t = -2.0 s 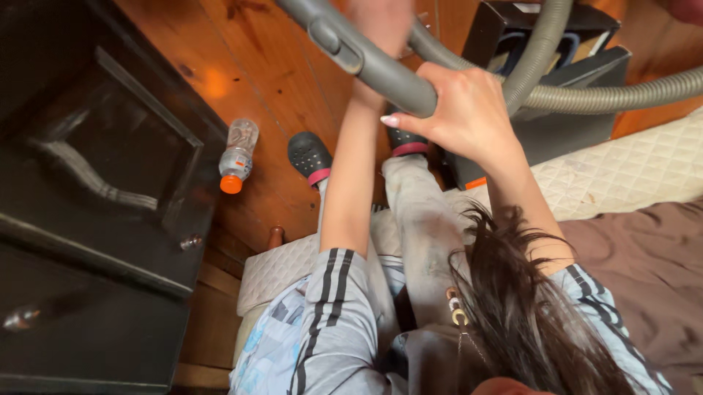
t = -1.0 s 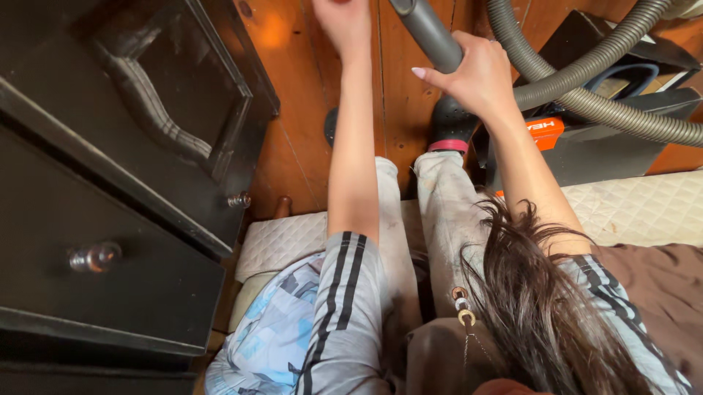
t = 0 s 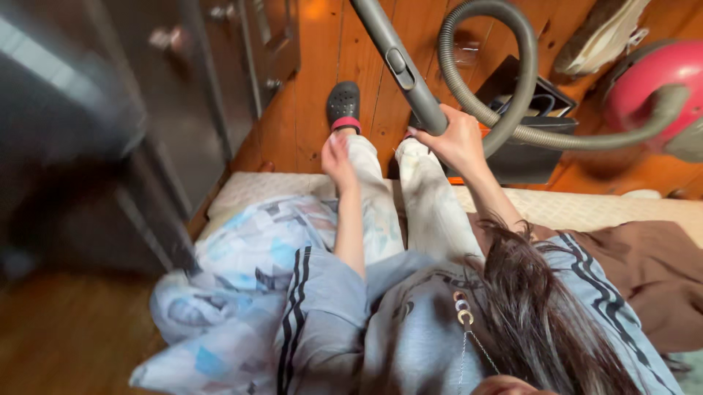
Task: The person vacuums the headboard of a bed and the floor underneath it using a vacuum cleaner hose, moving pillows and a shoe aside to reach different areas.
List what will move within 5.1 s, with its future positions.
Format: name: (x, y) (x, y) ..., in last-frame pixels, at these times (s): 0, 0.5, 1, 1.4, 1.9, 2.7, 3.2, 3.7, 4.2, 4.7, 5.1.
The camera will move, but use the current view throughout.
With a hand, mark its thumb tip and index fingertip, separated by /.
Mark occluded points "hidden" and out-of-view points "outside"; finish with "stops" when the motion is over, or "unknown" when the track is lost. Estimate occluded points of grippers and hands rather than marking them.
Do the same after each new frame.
grey vacuum hose with handle tube: (426, 110) (456, 118) (465, 125) (494, 131) (495, 149) (583, 107) (619, 142) (515, 245) (475, 193) (485, 172) (517, 182)
black wooden bedside cabinet: (154, 110) (154, 110) (154, 110) (233, 174) (264, 149) (379, 56) (416, 37) (466, 34) stops
left hand: (331, 141)/(335, 135) (338, 129)/(354, 115) (309, 133)/(333, 120) (292, 140)/(329, 129) (292, 148)/(322, 132) (385, 75)/(423, 65) outside (578, 251)/(583, 237) (533, 222)/(496, 200) (524, 196)/(487, 186) (537, 189)/(514, 182)
right hand: (413, 135)/(427, 118) (424, 142)/(440, 144) (437, 127)/(450, 133) (468, 141)/(481, 146) (465, 155)/(481, 159) (538, 120)/(553, 121) (579, 158)/(599, 153) (504, 265)/(516, 249) (455, 213)/(467, 199) (477, 190)/(475, 161) (532, 195)/(528, 166)

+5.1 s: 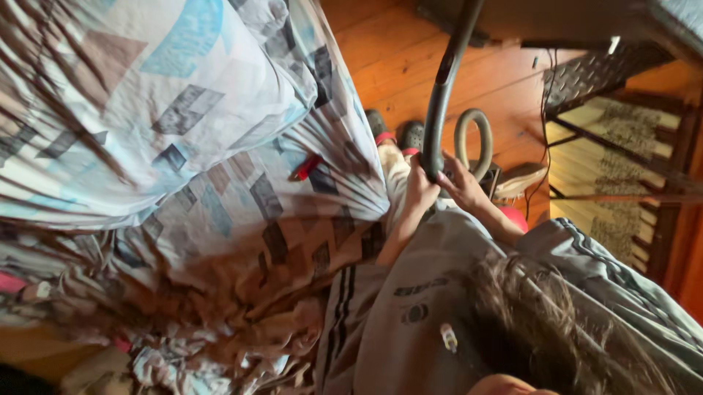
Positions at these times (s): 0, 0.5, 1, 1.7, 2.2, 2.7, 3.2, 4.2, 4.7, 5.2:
grey vacuum hose with handle tube: (433, 159) (435, 158) (440, 157) (421, 142) (428, 132) (431, 128) (432, 125) (449, 115) (471, 93) (482, 84)
left hand: (445, 174)/(429, 157) (455, 168)/(425, 155) (454, 165)/(429, 151) (436, 148)/(415, 136) (442, 137)/(418, 131) (444, 135)/(421, 128) (444, 134)/(422, 126) (457, 125)/(443, 116) (473, 104)/(471, 93) (481, 90)/(479, 82)
right hand: (441, 176)/(449, 153) (446, 200)/(457, 173) (450, 189)/(457, 172) (456, 208)/(466, 182) (461, 193)/(477, 169) (455, 188)/(467, 163) (457, 168)/(466, 142) (472, 159)/(483, 134) (496, 146)/(514, 127) (503, 140)/(523, 116)

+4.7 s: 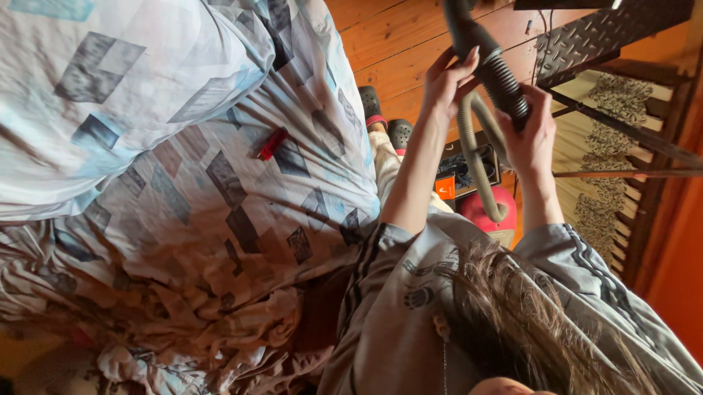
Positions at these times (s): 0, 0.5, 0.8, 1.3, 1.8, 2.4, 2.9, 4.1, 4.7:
grey vacuum hose with handle tube: (472, 42) (488, 30) (496, 31) (492, 30) (488, 32) (486, 55) (418, 94) (406, 87) (412, 80)
left hand: (473, 58)/(470, 45) (485, 40)/(482, 30) (485, 35)/(483, 24) (486, 35)/(482, 27) (509, 39)/(462, 29) (514, 73)/(460, 50) (440, 97)/(399, 91) (425, 89)/(390, 82) (430, 84)/(396, 75)
right hand: (500, 111)/(524, 86) (510, 101)/(538, 72) (520, 95)/(543, 67) (522, 87)/(542, 65) (511, 93)/(527, 73) (490, 115)/(509, 104) (449, 146)/(456, 124) (452, 183)/(467, 158) (451, 187)/(465, 161)

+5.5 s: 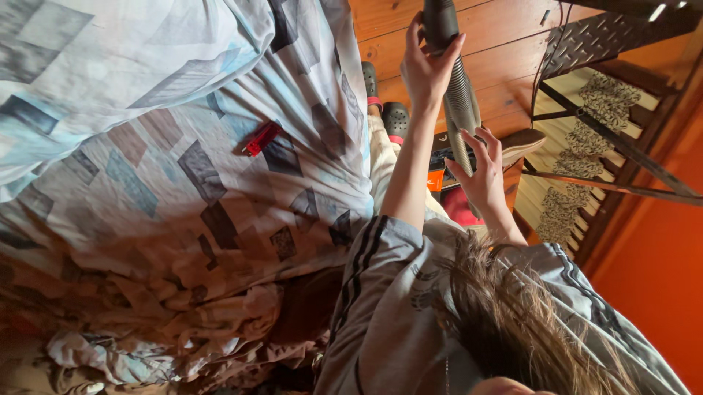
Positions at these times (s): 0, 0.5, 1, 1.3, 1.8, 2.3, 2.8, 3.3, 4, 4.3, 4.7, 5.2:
grey vacuum hose with handle tube: (440, 24) (445, 46) (438, 34) (450, 44) (437, 106) (401, 142) (377, 149) (381, 153) (388, 96) (388, 67) (382, 25) outside
left hand: (460, 38)/(419, 13) (468, 62)/(425, 31) (463, 68)/(423, 32) (470, 76)/(433, 33) (456, 142)/(418, 99) (414, 181)/(380, 145) (395, 181)/(361, 149) (401, 191)/(364, 158) (405, 128)/(380, 110) (407, 94)/(382, 80) (399, 50)/(375, 33) (385, 19)/outside
right hand: (448, 162)/(464, 132) (471, 141)/(476, 127) outside (444, 15)/(453, 3) (432, 85)/(446, 66) (390, 140)/(410, 113) (368, 141)/(386, 116) (370, 154)/(388, 126) (381, 98)/(394, 78) (382, 63)/(394, 48) (376, 14)/(386, 7) outside

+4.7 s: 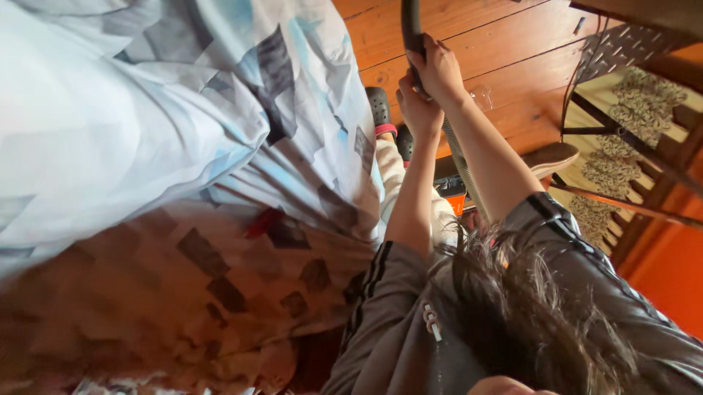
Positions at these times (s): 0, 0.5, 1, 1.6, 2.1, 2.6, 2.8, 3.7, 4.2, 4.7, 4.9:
grey vacuum hose with handle tube: (417, 60) (410, 34) (422, 32) (413, 43) (421, 52) (418, 44) (419, 32) (427, 8) (457, 0) (487, 56) (497, 57)
left hand: (438, 85)/(411, 70) (422, 56)/(400, 40) (408, 37)/(399, 25) (380, 47)/(375, 40) (423, 76)/(404, 61) (434, 49)/(403, 12) (426, 38)/outside outside (442, 38)/outside (468, 102)/(464, 52) (479, 94)/(472, 46)
right hand: (411, 51)/(421, 40) (402, 23)/(417, 6) (412, 1)/outside (407, 10)/outside (416, 30)/(420, 19) (416, 20)/(418, 6) (417, 2)/outside unknown

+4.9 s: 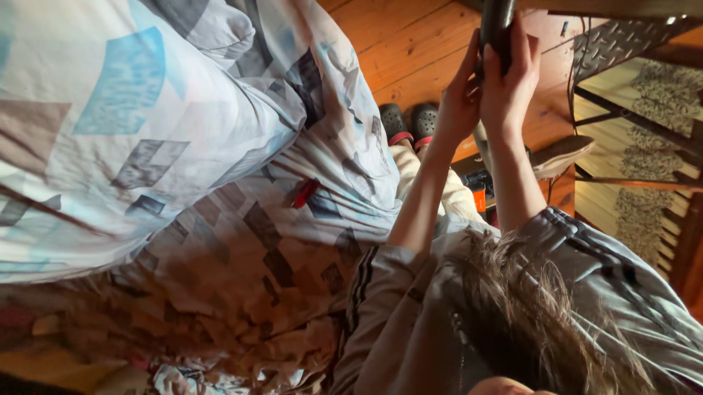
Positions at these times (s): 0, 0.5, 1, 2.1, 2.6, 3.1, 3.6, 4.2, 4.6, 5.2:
grey vacuum hose with handle tube: (494, 42) (491, 28) (494, 28) (432, 34) (432, 14) outside outside outside outside outside
left hand: (481, 80)/(471, 34) (484, 70)/(465, 26) (492, 64)/(467, 18) (437, 51)/(409, 20) (434, 40)/(408, 3) (440, 27)/outside (470, 0)/outside outside outside outside
right hand: (489, 47)/(517, 8) (486, 34)/outside (495, 30)/outside (433, 63)/(459, 18) (428, 38)/outside (440, 26)/outside outside outside outside outside

